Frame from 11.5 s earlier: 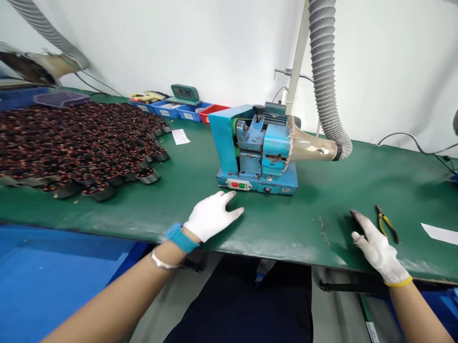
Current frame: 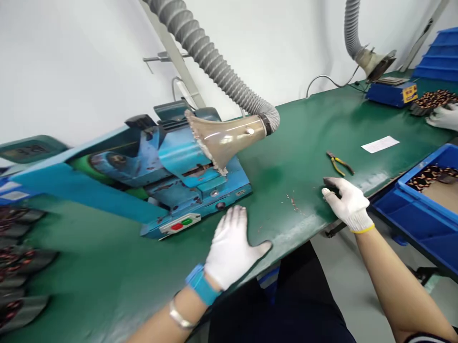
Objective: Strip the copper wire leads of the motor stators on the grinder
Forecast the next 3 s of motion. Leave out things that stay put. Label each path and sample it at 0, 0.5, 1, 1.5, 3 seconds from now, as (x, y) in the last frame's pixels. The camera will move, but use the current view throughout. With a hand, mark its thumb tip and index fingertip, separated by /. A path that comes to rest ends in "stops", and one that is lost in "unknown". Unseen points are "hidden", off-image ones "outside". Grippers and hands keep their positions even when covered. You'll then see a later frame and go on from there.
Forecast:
small copper wire scraps: (292, 202) (292, 202) (286, 212) (279, 222) hidden
left hand: (265, 240)/(244, 208) (242, 232)/(221, 210) (294, 220)/(275, 195) (301, 255)/(315, 242) (283, 252)/(298, 245)
right hand: (324, 189)/(324, 179) (316, 189)/(321, 175) (293, 209)/(293, 187) (287, 222)/(280, 192) (298, 302)/(273, 238)

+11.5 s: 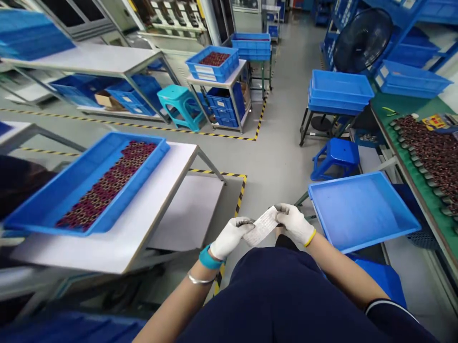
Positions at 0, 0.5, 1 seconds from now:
white paper slip: (262, 226) (241, 125) (206, 77)
left hand: (256, 226)/(253, 227) (234, 123)/(230, 131) (193, 69)/(196, 78)
right hand: (274, 215)/(270, 211) (257, 120)/(254, 121) (221, 79)/(219, 81)

